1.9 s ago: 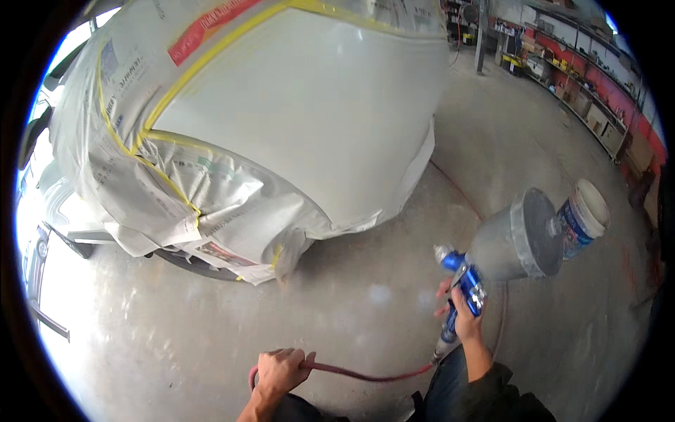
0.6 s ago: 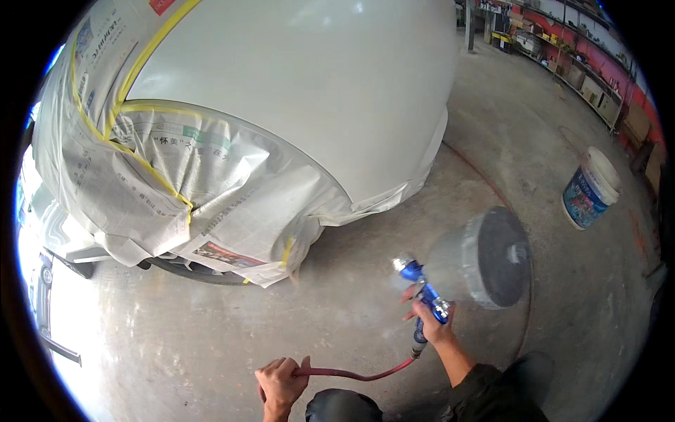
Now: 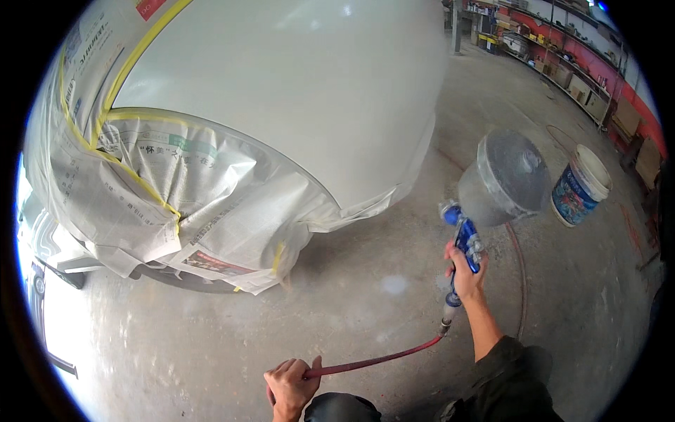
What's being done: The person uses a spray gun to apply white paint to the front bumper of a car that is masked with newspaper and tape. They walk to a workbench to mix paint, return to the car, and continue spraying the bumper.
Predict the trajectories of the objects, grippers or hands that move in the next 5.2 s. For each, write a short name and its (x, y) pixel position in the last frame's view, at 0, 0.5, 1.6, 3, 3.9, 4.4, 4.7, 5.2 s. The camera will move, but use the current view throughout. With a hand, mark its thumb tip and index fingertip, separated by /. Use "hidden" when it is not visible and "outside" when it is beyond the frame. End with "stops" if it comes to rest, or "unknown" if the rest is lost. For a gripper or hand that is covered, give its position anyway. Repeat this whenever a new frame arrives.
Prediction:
blue spray gun with gray paint cup: (466, 230) (408, 268) (456, 182) (497, 61) (255, 126) hidden outside hidden
red air hose: (356, 365) (349, 383) (394, 393) (465, 413) outside outside outside outside
round gray paint cup lid: (517, 171) (472, 159) (464, 25) outside outside hidden hidden hidden
left hand: (319, 362)/(303, 378) (305, 367)/(288, 385) (342, 379)/(316, 399) (412, 418)/outside outside outside outside (228, 418)/outside
right hand: (453, 247)/(450, 247) (400, 293)/(400, 293) (460, 228)/(454, 231) (525, 103)/(527, 114) (302, 190)/(303, 178) unknown

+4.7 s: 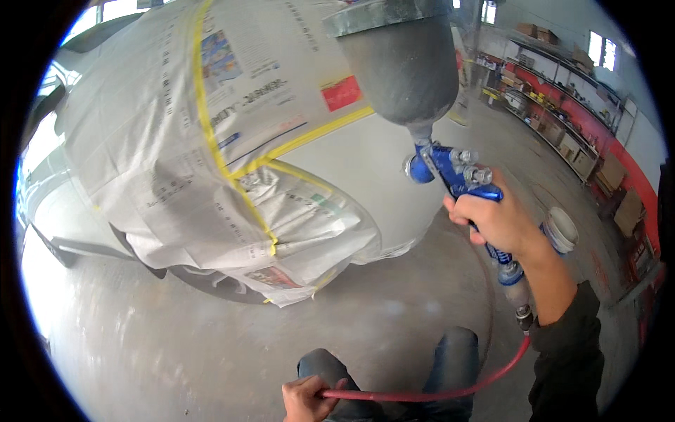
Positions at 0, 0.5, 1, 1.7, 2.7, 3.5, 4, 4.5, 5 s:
blue spray gun with gray paint cup: (441, 164) (357, 139) (482, 86) (553, 218) (539, 136) (515, 93) (511, 113) (506, 150) (505, 125)
red air hose: (401, 398) (388, 408) (417, 395) (392, 357) (442, 374) (521, 310) (526, 272) (529, 285) (524, 266)
round gray paint cup lid: (385, 13) hidden hidden hidden (549, 90) (530, 73) (519, 64) (503, 78) (516, 80)
left hand: (342, 385)/(323, 393) (324, 384)/(304, 397) (358, 386)/(343, 390) (383, 341)/(367, 355) (427, 362)/(428, 375) (505, 295)/(511, 314) (510, 300)/(518, 317) (510, 302)/(520, 318) (513, 282)/(515, 293)
right hand: (456, 207)/(454, 203) (381, 188)/(392, 200) (497, 117)/(496, 123) (552, 239)/(547, 227) (546, 146)/(532, 146) (517, 101)/(515, 106) (515, 125)/(508, 126) (515, 167)/(511, 169) (506, 137)/(505, 139)

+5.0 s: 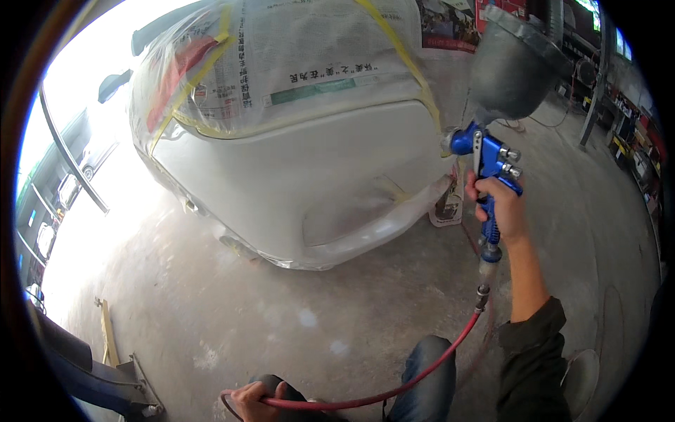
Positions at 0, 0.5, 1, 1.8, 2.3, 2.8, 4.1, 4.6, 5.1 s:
blue spray gun with gray paint cup: (487, 151) (406, 258) (388, 262) (468, 228) (459, 226) (406, 255) (453, 243) (382, 293) (421, 301)
red air hose: (353, 403) (341, 399) (337, 385) (356, 378) (349, 381) (266, 417) (368, 385) (336, 396) (305, 386)
round gray paint cup lid: (527, 40) (500, 184) (479, 245) (534, 181) (515, 178) (489, 188) (472, 182) (403, 232) (477, 253)
left hand: (283, 387)/(272, 397) (292, 388)/(278, 396) (306, 380)/(291, 392) (315, 373)/(298, 388) (306, 374)/(288, 389) (223, 372)/(217, 390) (323, 383)/(307, 391) (299, 382)/(280, 391) (278, 355)/(260, 365)
right hand: (481, 181)/(476, 183) (402, 282)/(396, 278) (381, 285)/(377, 280) (457, 245)/(453, 233) (446, 245)/(443, 242) (399, 282)/(384, 269) (447, 258)/(447, 257) (376, 307)/(375, 303) (408, 317)/(410, 298)

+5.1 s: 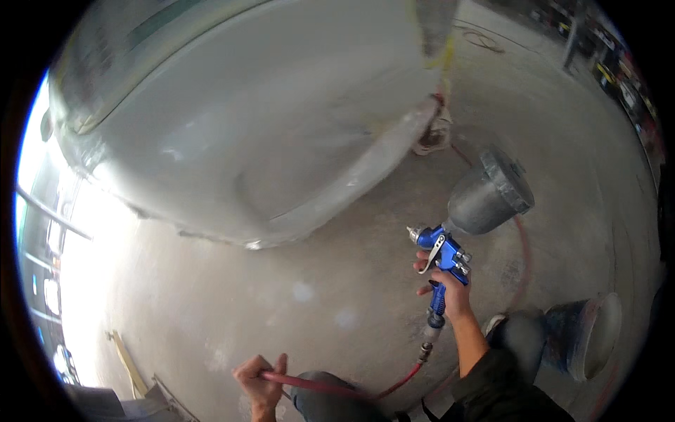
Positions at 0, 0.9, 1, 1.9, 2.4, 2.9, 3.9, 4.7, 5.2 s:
blue spray gun with gray paint cup: (447, 250) (388, 254) (388, 227) (422, 257) (433, 214) (444, 75) (411, 207) (479, 212) (496, 219)
red air hose: (327, 388) (390, 412) (386, 412) outside outside outside outside (357, 399) (362, 368)
round gray paint cup lid: (508, 179) (389, 157) (387, 125) (492, 183) (500, 98) outside (465, 121) (563, 167) hidden
left hand: (284, 358)/(267, 376) (329, 407)/outside (312, 408)/outside outside outside outside outside (279, 396)/(277, 419) (345, 360)/(336, 368)
right hand: (436, 274)/(431, 247) (399, 273)/(386, 265) (396, 254)/(388, 250) (416, 280)/(400, 268) (426, 251)/(406, 232) (455, 124)/(425, 134) (406, 240)/(402, 238) (467, 233)/(462, 210) (485, 235)/(483, 224)

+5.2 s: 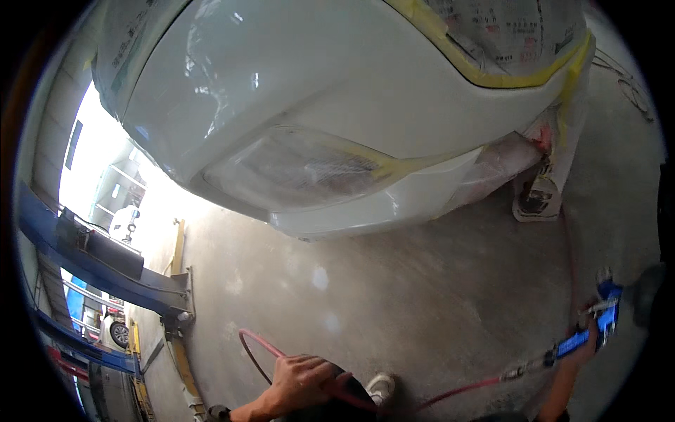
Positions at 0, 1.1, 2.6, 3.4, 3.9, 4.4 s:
blue spray gun with gray paint cup: (605, 312) (529, 354) hidden hidden hidden hidden
red air hose: (353, 399) (317, 307) (332, 298) (395, 268) (151, 238) (617, 61)
left hand: (344, 378)/(327, 380) (359, 374)/(361, 362) (498, 417)/(504, 410) (448, 410)/(463, 393) unknown
right hand: (586, 326)/(591, 309) (503, 375)/(494, 376) (587, 395)/(589, 383) unknown

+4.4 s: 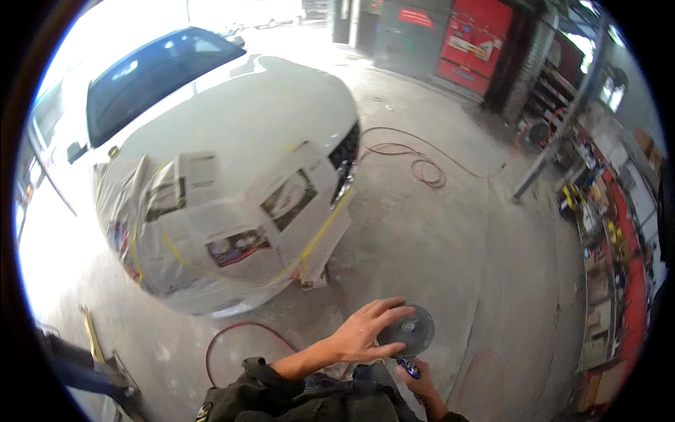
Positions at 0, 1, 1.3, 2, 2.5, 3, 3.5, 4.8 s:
blue spray gun with gray paint cup: (407, 363) (509, 229) (512, 208) (500, 143) (496, 116) (510, 116) (532, 129) (592, 173)
round gray paint cup lid: (408, 329) (513, 193) (511, 179) (495, 125) (499, 91) (497, 90) (523, 104) (575, 143)
left hand: (401, 347)/(409, 310) (530, 190)/(527, 179) (515, 171)/(527, 163) (499, 118)/(507, 113) (502, 96)/(499, 89) (494, 83)/(496, 92) (521, 98)/(524, 107) (575, 140)/(574, 144)
right hand: (399, 369)/(401, 363) (507, 231)/(508, 228) (510, 206)/(510, 204) (500, 142)/(498, 142) (497, 119)/(496, 113) (511, 118)/(511, 116) (529, 128)/(531, 130) (589, 171)/(591, 173)

